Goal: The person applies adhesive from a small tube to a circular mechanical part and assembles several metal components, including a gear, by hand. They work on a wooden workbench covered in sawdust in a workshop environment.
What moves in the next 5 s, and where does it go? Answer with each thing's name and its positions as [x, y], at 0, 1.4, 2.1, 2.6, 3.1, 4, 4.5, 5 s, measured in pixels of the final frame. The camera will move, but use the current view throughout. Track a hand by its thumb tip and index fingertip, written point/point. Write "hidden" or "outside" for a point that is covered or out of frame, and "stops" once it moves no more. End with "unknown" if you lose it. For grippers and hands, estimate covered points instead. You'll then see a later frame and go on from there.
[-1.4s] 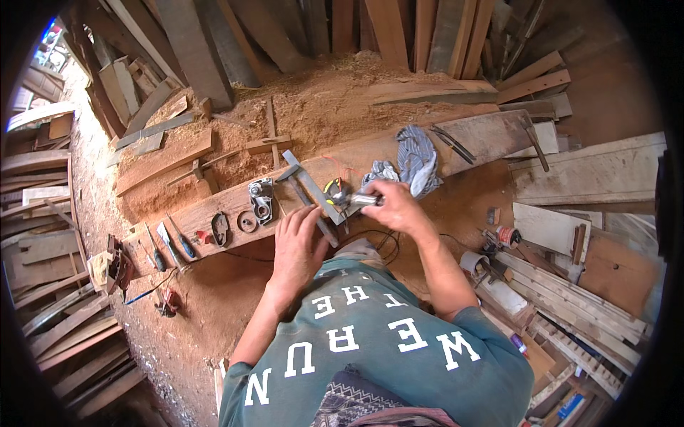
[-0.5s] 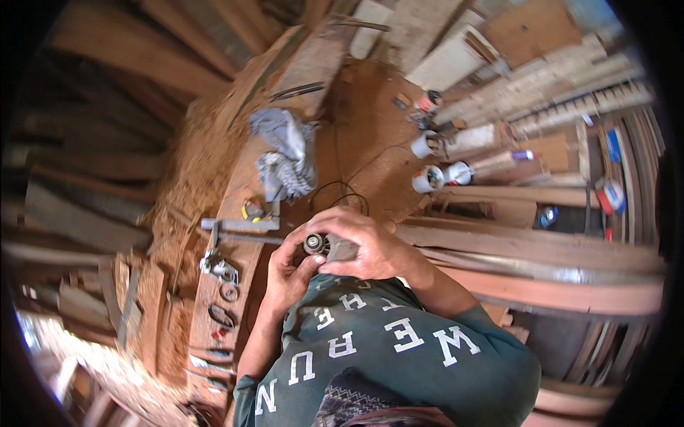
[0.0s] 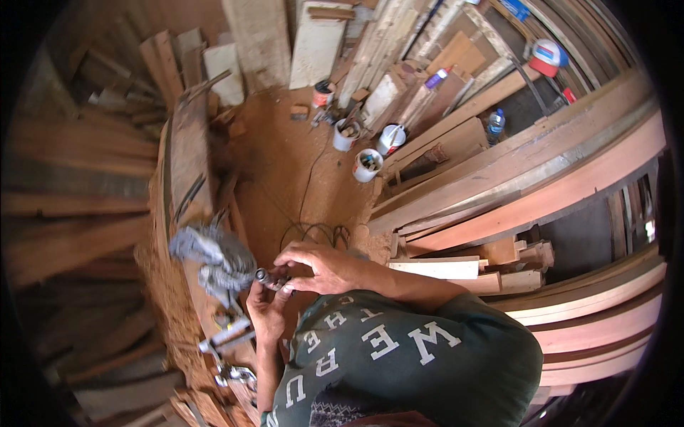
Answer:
metal motor rotor with bearing: [273, 279] [292, 112] [311, 131] [316, 126] [336, 96] [350, 75] [285, 154] [267, 278]
small blue tube with nozzle: hidden hidden hidden hidden [526, 23] [352, 62] [278, 139] [234, 243]
left hand: [290, 285]/[280, 270] [299, 114]/[295, 109] [315, 130]/[313, 133] [321, 125]/[318, 126] [342, 98]/[338, 94] [361, 78]/[351, 74] [302, 151]/[286, 148] [275, 263]/[261, 270]
right hand: [288, 288]/[280, 269] [516, 43]/[518, 44] [538, 47]/[538, 47] [539, 47]/[540, 47] [532, 23]/[535, 20] [348, 61]/[345, 62] [289, 145]/[278, 148] [245, 242]/[234, 247]

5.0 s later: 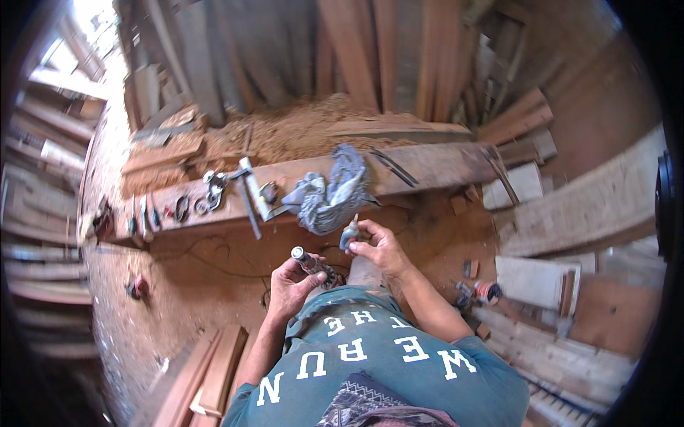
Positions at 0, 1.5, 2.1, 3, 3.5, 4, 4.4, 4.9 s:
metal motor rotor with bearing: [311, 264] [167, 228] [175, 219] [177, 216] [187, 211] [201, 205] [186, 213] [171, 219]
small blue tube with nozzle: [349, 235] [221, 168] [250, 207] [246, 205] [245, 204] [245, 204] [245, 204] [253, 206]
left hand: [325, 276]/[319, 258] [174, 232]/[170, 227] [179, 224]/[177, 225] [183, 220]/[177, 223] [189, 217]/[186, 221] [205, 211]/[199, 212] [189, 219]/[189, 211] [174, 226]/[175, 216]
right hand: [350, 246]/[346, 231] [227, 179]/[230, 172] [250, 210]/[257, 203] [253, 219]/[262, 207] [241, 226]/[247, 220] [239, 229]/[244, 224] [243, 220]/[252, 202] [250, 212]/[257, 199]

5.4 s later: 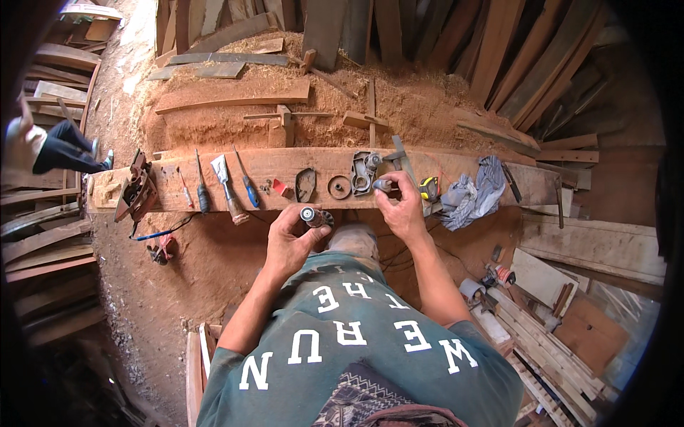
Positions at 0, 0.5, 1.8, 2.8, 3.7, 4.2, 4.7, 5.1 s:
metal motor rotor with bearing: [314, 217] [288, 216] [274, 222] [268, 220] stops
small blue tube with nozzle: [385, 185] [327, 212] [289, 226] [280, 223] [280, 219] [281, 221] [279, 220] [284, 217]
left hand: [325, 229]/[318, 212] [300, 226]/[287, 211] [287, 229]/[268, 212] stops
right hand: [378, 191]/[384, 180] [352, 216]/[341, 202] [318, 236]/[304, 219] [312, 235]/[294, 217] [308, 227]/[295, 217] [310, 237]/[294, 219] [305, 237]/[292, 220] [309, 227]/[295, 217]

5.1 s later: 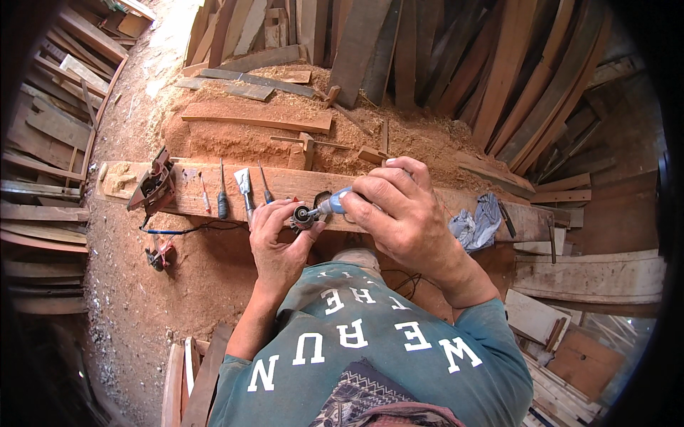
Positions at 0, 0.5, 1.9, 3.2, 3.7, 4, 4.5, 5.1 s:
metal motor rotor with bearing: [302, 218] [307, 217] [323, 217] [325, 215] [323, 213] [318, 214] [314, 225] [329, 224]
small blue tube with nozzle: [337, 203] [333, 198] [355, 204] [352, 195] [355, 196] [412, 187] [397, 219] hidden
left hand: [320, 226]/[303, 208] [322, 226]/[306, 208] [336, 230]/[325, 212] [340, 230]/[326, 207] [336, 228]/[325, 209] [329, 226]/[321, 205] [326, 235]/[318, 216] [338, 235]/[330, 215]
right hand: [354, 216]/[347, 203] [355, 212]/[345, 197] [373, 216]/[367, 197] [364, 212]/[355, 195] [372, 210]/[364, 193] [404, 190]/[409, 179] [393, 222]/[400, 217] [383, 221]/[385, 194]

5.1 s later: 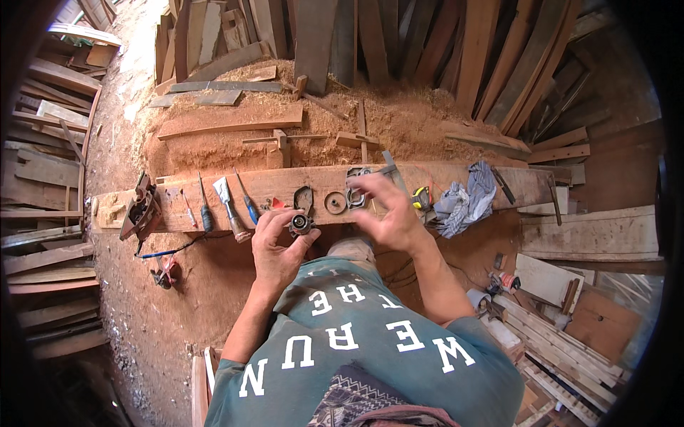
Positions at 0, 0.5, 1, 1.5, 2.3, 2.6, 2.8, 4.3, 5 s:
metal motor rotor with bearing: [300, 224] [287, 231] [281, 234] [280, 227] [278, 230] [279, 230] [276, 232] [279, 241] [274, 243]
left hand: [312, 233]/[300, 215] [307, 234]/[293, 214] [298, 236]/[286, 215] [302, 233]/[284, 219] [302, 234]/[282, 217] [298, 238]/[281, 219] stops
right hand: [357, 213]/[354, 184] [303, 239]/[294, 221] [289, 244]/[284, 222] [302, 236]/[284, 219] [302, 238]/[272, 229] [286, 241]/[257, 212] [285, 243]/[257, 218] [287, 251]/[285, 226] [280, 255]/[285, 231]

